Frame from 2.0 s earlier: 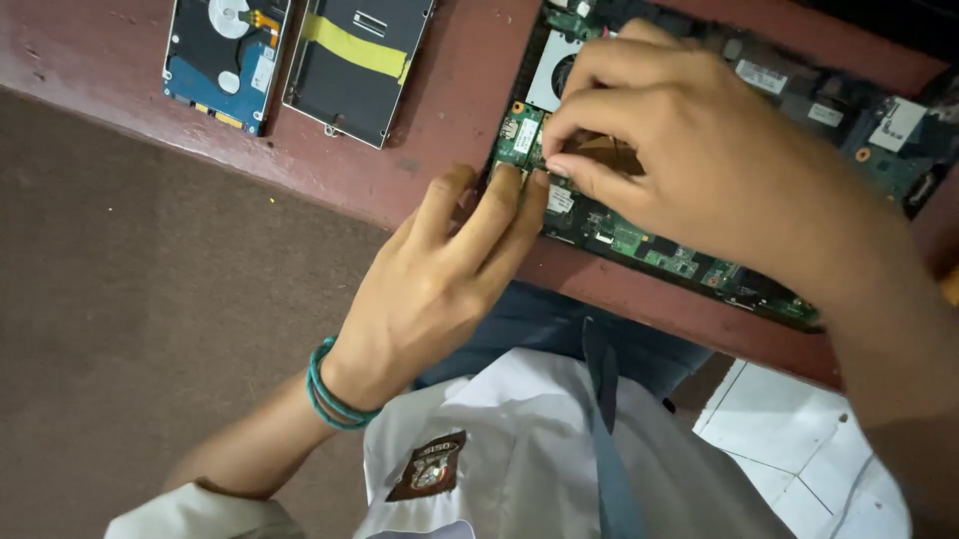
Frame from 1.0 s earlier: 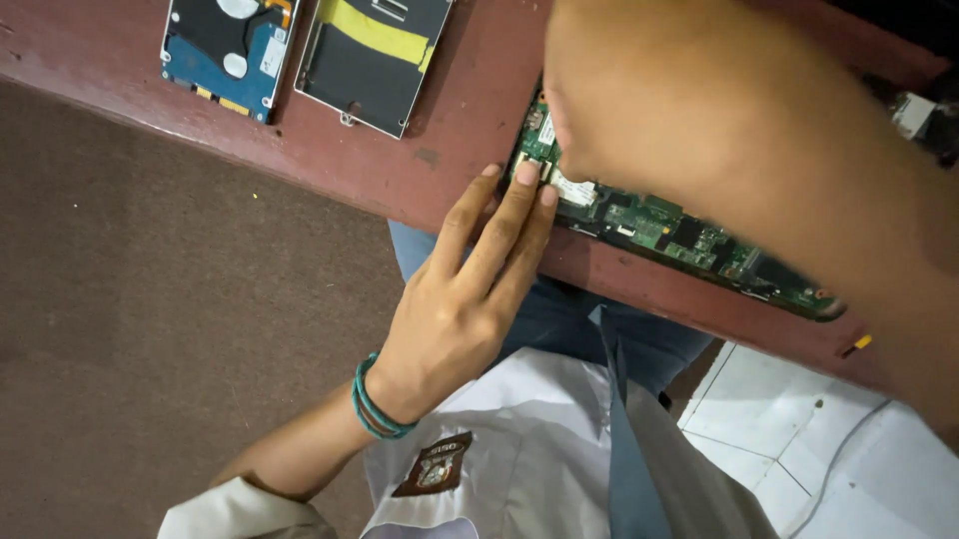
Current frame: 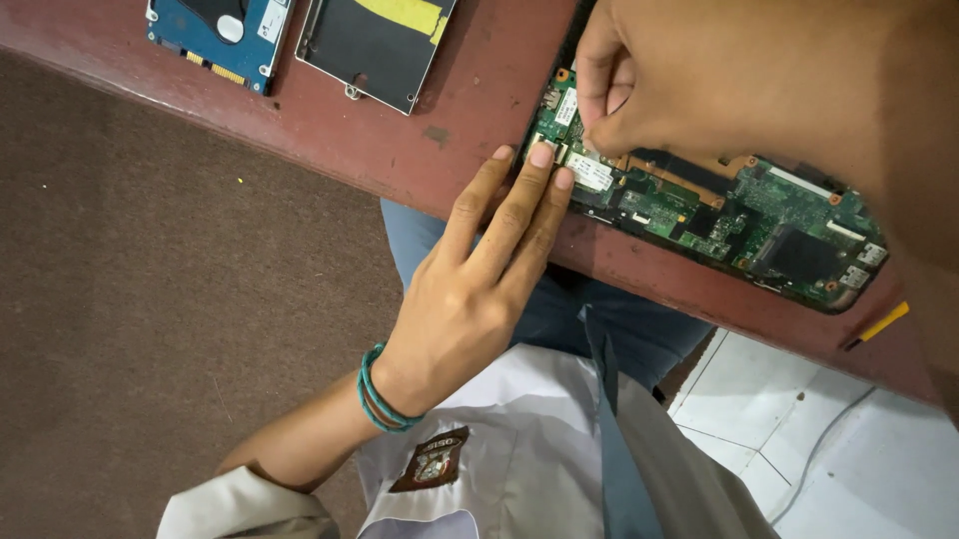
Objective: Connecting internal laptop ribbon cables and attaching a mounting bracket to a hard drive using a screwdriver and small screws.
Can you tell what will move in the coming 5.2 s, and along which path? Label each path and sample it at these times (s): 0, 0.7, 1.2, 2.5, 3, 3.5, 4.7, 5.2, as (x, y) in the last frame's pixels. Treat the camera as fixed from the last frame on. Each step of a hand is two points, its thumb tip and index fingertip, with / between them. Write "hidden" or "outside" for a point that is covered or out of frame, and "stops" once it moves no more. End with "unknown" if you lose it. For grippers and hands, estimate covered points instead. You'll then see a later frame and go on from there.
thin black laptop cable: hidden hidden (598, 140) hidden (620, 107) hidden (598, 126) (613, 105)
left hand: (523, 236)/(562, 174) (524, 236)/(564, 175) (528, 238)/(564, 175) (540, 237)/(568, 172) (548, 205)/(587, 154) (538, 207)/(587, 141) (559, 207)/(602, 166) (535, 212)/(601, 157)
right hand: (611, 127)/(608, 152) (650, 123)/(627, 173) (607, 126)/(609, 146) (628, 124)/(645, 88) (619, 154)/(596, 132) (637, 95)/(631, 106) (602, 97)/(603, 97) (608, 133)/(622, 132)

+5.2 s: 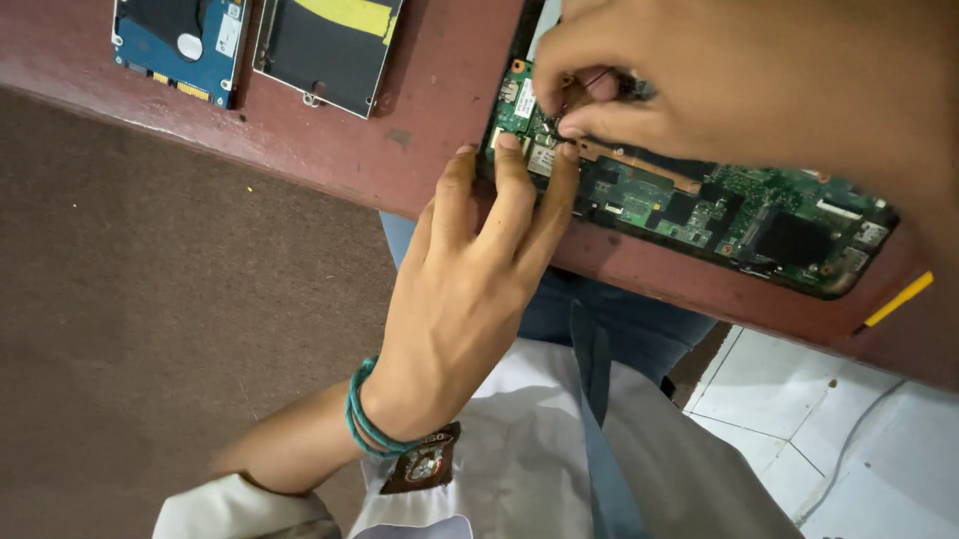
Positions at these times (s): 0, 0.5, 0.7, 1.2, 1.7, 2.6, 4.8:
thin black laptop cable: (577, 96) (569, 114) (569, 112) (570, 107) (571, 101) hidden (587, 45)
left hand: (500, 212)/(562, 152) (504, 218)/(560, 155) (496, 216)/(554, 152) (512, 242)/(554, 168) (494, 233)/(557, 170) (500, 231)/(557, 169) (503, 183)/(553, 104)
right hand: (575, 125)/(589, 123) (613, 140)/(618, 138) (614, 167)/(614, 154) (597, 119)/(623, 120) (580, 126)/(582, 125) (586, 122)/(593, 136) outside/(660, 18)

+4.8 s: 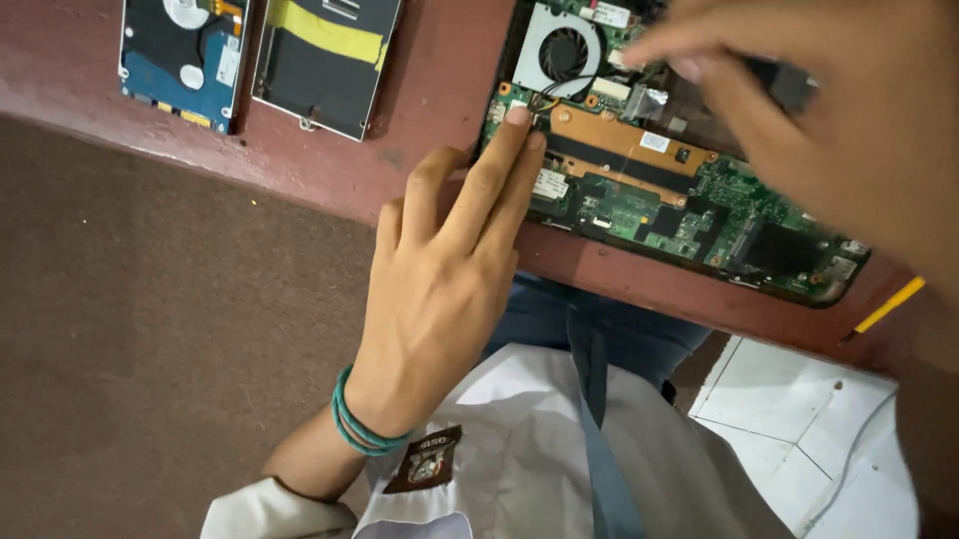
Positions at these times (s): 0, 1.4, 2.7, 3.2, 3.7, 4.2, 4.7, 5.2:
yellow screwdriver with red cap: (890, 305) (890, 305) outside outside outside outside stops
left hand: (486, 211)/(532, 136) (600, 91)/(622, 83) (442, 222)/(459, 222) (584, 267)/(604, 233) (663, 234)/(657, 198) (654, 235)/(659, 192) (644, 240)/(655, 196) (661, 202)/(646, 123)
right hand: (681, 32)/(630, 54) (664, 493)/(690, 515) outside outside outside outside outside outside

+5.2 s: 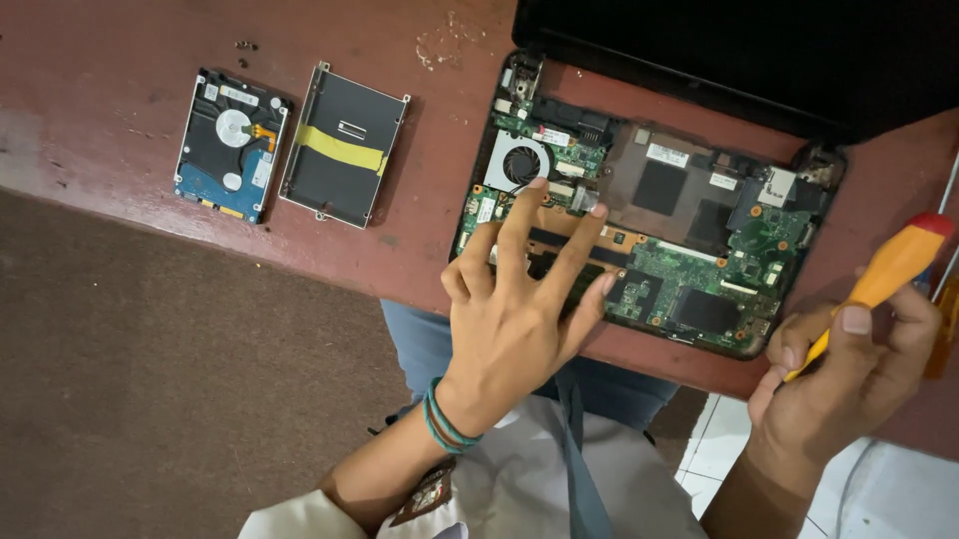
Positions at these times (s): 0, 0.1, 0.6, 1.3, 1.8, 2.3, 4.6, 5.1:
yellow screwdriver with red cap: (878, 287) (880, 287) (886, 287) (878, 286) (846, 278) (861, 283) hidden hidden
left hand: (614, 273)/(598, 214) (609, 272)/(592, 208) (601, 267)/(558, 201) (424, 250)/(430, 250) (486, 234)/(518, 215) (553, 192)/(572, 173) (280, 217)/(141, 157) (259, 197)/(110, 128)
right hand: (856, 307)/(859, 294) (854, 308)/(862, 294) (857, 305)/(860, 287) (856, 305)/(858, 291) (836, 295)/(848, 283) (829, 299)/(850, 281) unknown

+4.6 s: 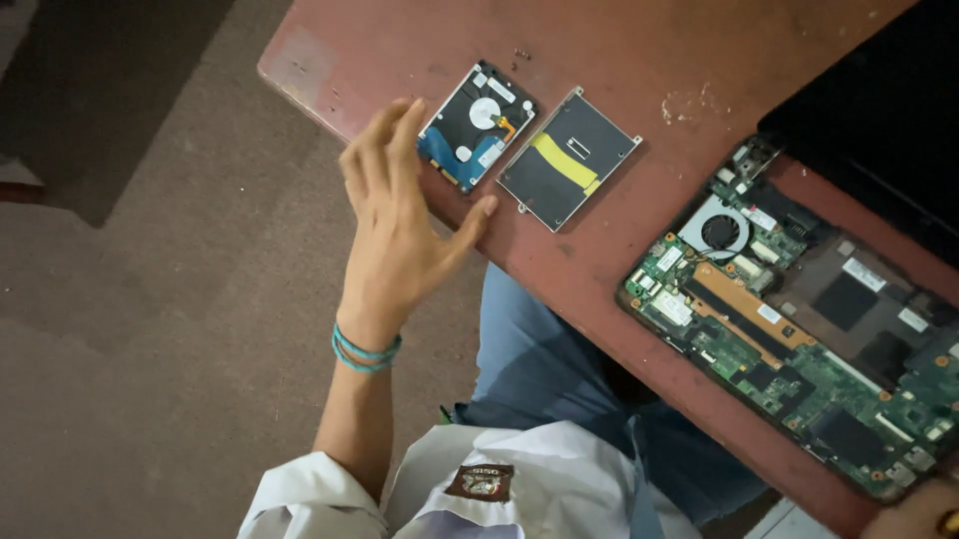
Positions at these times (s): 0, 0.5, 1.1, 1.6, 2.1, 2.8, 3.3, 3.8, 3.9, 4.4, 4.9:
2.5-inch hard drive: (477, 126) (462, 129) (589, 288) (695, 409) (708, 452) (829, 520) (803, 444) (789, 418) (790, 416) (781, 413) (731, 427)
metal drive bracket with yellow tape: (568, 160) (568, 160) (568, 160) (568, 160) (565, 168) (724, 364) (731, 439) (728, 457) (728, 456) (732, 457) (723, 436)
left hand: (492, 198)/(424, 114) (478, 175)/(406, 84) (594, 364)/(557, 225) (630, 407)/(632, 253) (587, 215)/(526, 116) (710, 390)/(718, 304) (723, 411)/(777, 361) (727, 407)/(806, 413) (730, 413)/(801, 404) (745, 447)/(792, 396) (743, 457)/(772, 397)

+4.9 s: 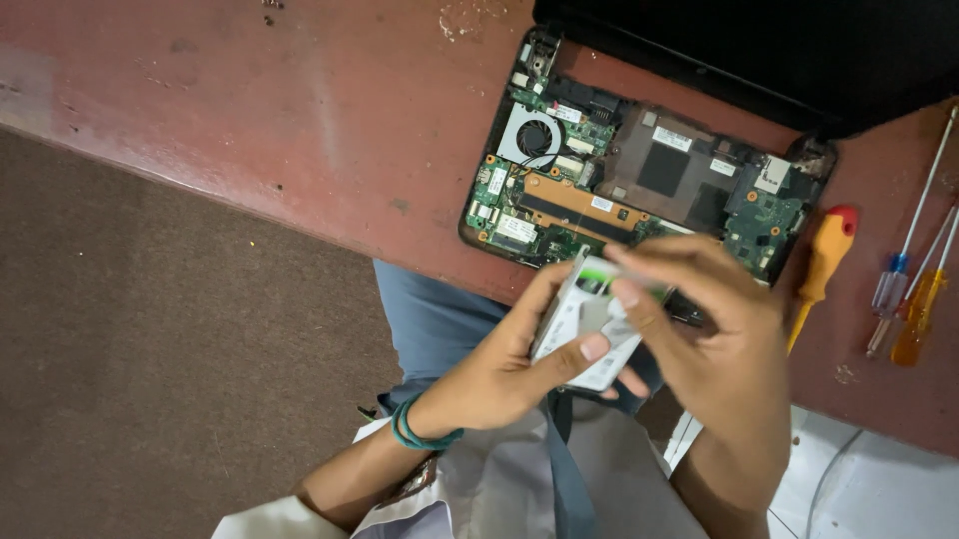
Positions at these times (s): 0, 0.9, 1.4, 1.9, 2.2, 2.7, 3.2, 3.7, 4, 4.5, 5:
2.5-inch hard drive: (593, 322) (501, 324) (350, 220) (347, 207) (353, 214) (345, 212) (342, 209) (346, 216) (381, 232) (374, 230) (374, 224)
metal drive bracket with yellow tape: (590, 332) (488, 325) (323, 227) (319, 212) (324, 220) (318, 221) (317, 217) (319, 222) (356, 236) (344, 231) (341, 224)
small screw: hidden hidden hidden hidden hidden (257, 13) outside (329, 53) (461, 200) (408, 205) (426, 198)
left hand: (598, 346)/(617, 281) (493, 352)/(489, 312) (342, 227)/(344, 201) (351, 205)/(318, 190) (359, 209)/(329, 201) (361, 209)/(325, 201) (364, 207)/(327, 199) (363, 214)/(338, 208) (392, 229)/(378, 220) (375, 224)/(384, 214) (372, 220)/(383, 207)
right hand: (616, 294)/(615, 253) (524, 326)/(531, 310) (376, 78)/(333, 57) (247, 6)/(241, 8) (249, 17)/(248, 24) (262, 9)/(262, 18) outside (333, 44)/(331, 52) (466, 208)/(458, 187) (416, 203)/(410, 179) (440, 198)/(428, 185)

